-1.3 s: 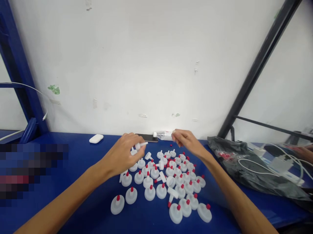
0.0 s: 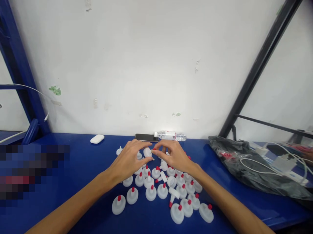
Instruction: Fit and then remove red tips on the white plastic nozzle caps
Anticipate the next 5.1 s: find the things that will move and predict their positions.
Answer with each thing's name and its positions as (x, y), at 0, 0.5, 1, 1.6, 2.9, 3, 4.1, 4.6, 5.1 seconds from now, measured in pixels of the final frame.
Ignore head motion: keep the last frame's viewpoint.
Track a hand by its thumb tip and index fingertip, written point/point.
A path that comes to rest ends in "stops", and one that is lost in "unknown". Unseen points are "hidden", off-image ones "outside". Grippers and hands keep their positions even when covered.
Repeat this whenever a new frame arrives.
white plastic nozzle cap: (156, 173) (156, 173) (156, 173) (156, 173) (141, 142) (147, 152) hidden hidden hidden
white plastic nozzle cap: hidden hidden hidden hidden hidden hidden (153, 157) (148, 148) (153, 156)
small red tip: (157, 168) (157, 168) (157, 168) hidden (169, 142) (164, 153) hidden hidden hidden
left hand: (152, 157)/(152, 146) (155, 159)/(149, 165) (153, 157)/(151, 154) (151, 157)/(153, 155) (145, 142)/(145, 145) (152, 153)/(151, 151) (154, 153)/(153, 149) (155, 154)/(152, 143) (157, 161)/(155, 155)
right hand: (153, 152)/(153, 153) (160, 149)/(164, 157) (161, 158)/(159, 157) (155, 173)/(154, 169) (168, 144)/(166, 145) (162, 156)/(161, 156) (152, 165)/(150, 155) (157, 150)/(155, 148) (157, 153)/(165, 161)

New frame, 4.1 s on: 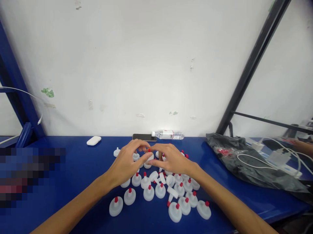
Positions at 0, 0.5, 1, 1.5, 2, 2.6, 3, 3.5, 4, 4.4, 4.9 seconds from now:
white plastic nozzle cap: (149, 157) (144, 148) (150, 156) (146, 158) (147, 159) (142, 158) (140, 158) hidden hidden hidden hidden
white plastic nozzle cap: (146, 183) (146, 183) (146, 183) (146, 183) (146, 183) (146, 183) (146, 183) (145, 182) (144, 155) (144, 157) (147, 163)
small red tip: (149, 150) (151, 147) (153, 149) (154, 151) (155, 153) (157, 156) (158, 157) hidden hidden hidden hidden
small red tip: (145, 174) (145, 174) (145, 174) (145, 174) (145, 174) (145, 174) (145, 174) (145, 173) (151, 150) hidden hidden
left hand: (151, 152)/(150, 149) (151, 153)/(149, 143) (153, 160)/(151, 154) (153, 154)/(149, 163) (153, 161)/(150, 156) unknown
right hand: (148, 164)/(147, 155) (154, 149)/(151, 148) (154, 152)/(162, 160) (152, 156)/(156, 164) (151, 154)/(162, 160) (159, 145)/(164, 153) (156, 162)/(154, 162) (146, 177)/(147, 173) (150, 153)/(149, 152) (151, 155)/(154, 160) (156, 151)/(155, 160)

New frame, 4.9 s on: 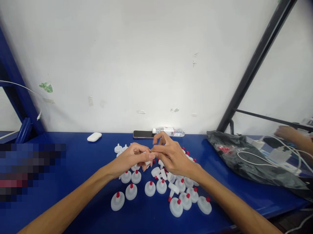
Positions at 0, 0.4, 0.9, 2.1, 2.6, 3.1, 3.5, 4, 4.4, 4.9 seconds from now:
white plastic nozzle cap: (148, 159) (145, 165) (145, 181) stops
white plastic nozzle cap: hidden hidden hidden (146, 153) (146, 153) (147, 154) (146, 151) (147, 153) (142, 157) (143, 163)
left hand: (154, 156)/(146, 169) (154, 172)/(148, 169) (146, 166)/(132, 172) (151, 144)/(154, 142) (151, 145)/(151, 151) (150, 153)/(154, 143) (154, 155)/(153, 151) (157, 156)/(148, 162) (150, 155)/(146, 164) (151, 163)/(150, 165)
right hand: (157, 148)/(156, 156) (162, 139)/(160, 141) (155, 157)/(155, 158) (146, 159)/(145, 151) (146, 162)/(151, 160) (149, 160)/(153, 163) (153, 147)/(161, 156) (152, 148)/(161, 159) (179, 120)/(178, 131) (158, 144)/(156, 144)

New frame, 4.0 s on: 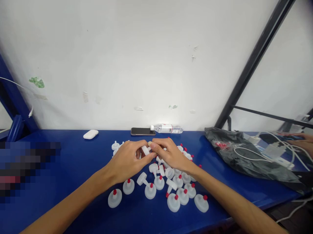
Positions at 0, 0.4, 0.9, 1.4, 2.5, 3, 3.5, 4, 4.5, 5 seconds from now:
white plastic nozzle cap: (145, 150) (140, 154) (141, 160) hidden hidden hidden hidden hidden hidden hidden
white plastic nozzle cap: (159, 183) (159, 183) (159, 183) (159, 183) (148, 151) (142, 155) (142, 157) hidden hidden hidden
white plastic nozzle cap: (150, 191) (150, 191) (150, 191) (150, 191) (150, 191) (150, 191) (150, 191) (151, 189) (148, 154) (148, 153)
small red tip: (152, 185) (152, 185) (152, 185) (152, 185) (152, 185) (152, 185) (152, 185) (151, 182) (153, 148) hidden
left hand: (155, 152)/(147, 159) (149, 152)/(145, 161) (150, 160)/(148, 162) (146, 163)/(145, 167) (152, 156)/(152, 147) (145, 146)/(144, 164) (148, 160)/(148, 156) (146, 154)/(147, 158) (155, 158)/(152, 153) (152, 155)/(150, 152)
right hand: (150, 145)/(159, 156) (178, 117)/(177, 127) (156, 141)/(154, 141) (155, 162)/(155, 161) (152, 148)/(157, 155) (177, 119)/(176, 129) (156, 158)/(154, 154) (149, 197)/(148, 192) (151, 150)/(152, 149) (152, 147)/(162, 157)

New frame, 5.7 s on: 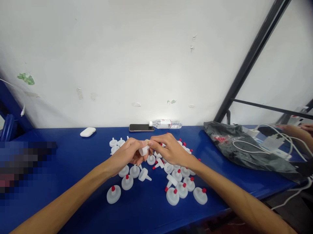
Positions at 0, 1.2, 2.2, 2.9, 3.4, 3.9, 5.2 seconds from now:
white plastic nozzle cap: (144, 151) (146, 148) (143, 154) (145, 155) (149, 159) (150, 160) hidden
left hand: (149, 141)/(146, 161) (150, 149)/(147, 151) (148, 142)/(148, 173) (150, 156)/(150, 151) (151, 163)/(152, 157) (150, 161)/(153, 157) (152, 152)/(149, 137)
right hand: (148, 142)/(151, 156) (150, 139)/(160, 152) (154, 146)/(156, 158) (151, 152)/(154, 152) (164, 131)/(164, 135) (163, 140)/(163, 140) (153, 140)/(155, 142)

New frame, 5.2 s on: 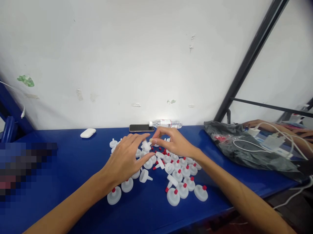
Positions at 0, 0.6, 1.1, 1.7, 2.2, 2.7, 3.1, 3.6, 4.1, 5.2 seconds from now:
white plastic nozzle cap: (146, 146) (147, 150) (134, 145) (134, 153) hidden hidden hidden hidden hidden hidden
white plastic nozzle cap: hidden hidden hidden hidden (147, 148) (149, 150) (135, 153) (137, 154) hidden hidden
white plastic nozzle cap: hidden hidden (157, 143) (157, 143) (157, 143) (157, 143) (157, 143) (159, 146) (148, 147) (142, 150)
left hand: (152, 153)/(150, 137) (153, 152)/(151, 149) (142, 143)/(140, 148) (139, 150)/(138, 152) (152, 153)/(151, 143) (152, 151)/(150, 153) (141, 151)/(140, 151) (145, 151)/(148, 143) (150, 153)/(151, 143) (149, 153)/(140, 152)
right hand: (153, 140)/(155, 143) (153, 145)/(153, 151) (156, 139)/(153, 140) (169, 157)/(168, 154) (154, 144)/(153, 144) (154, 144)/(158, 153) (163, 148)/(163, 148) (156, 146)/(155, 147) (150, 142)/(147, 140) (157, 136)/(156, 145)

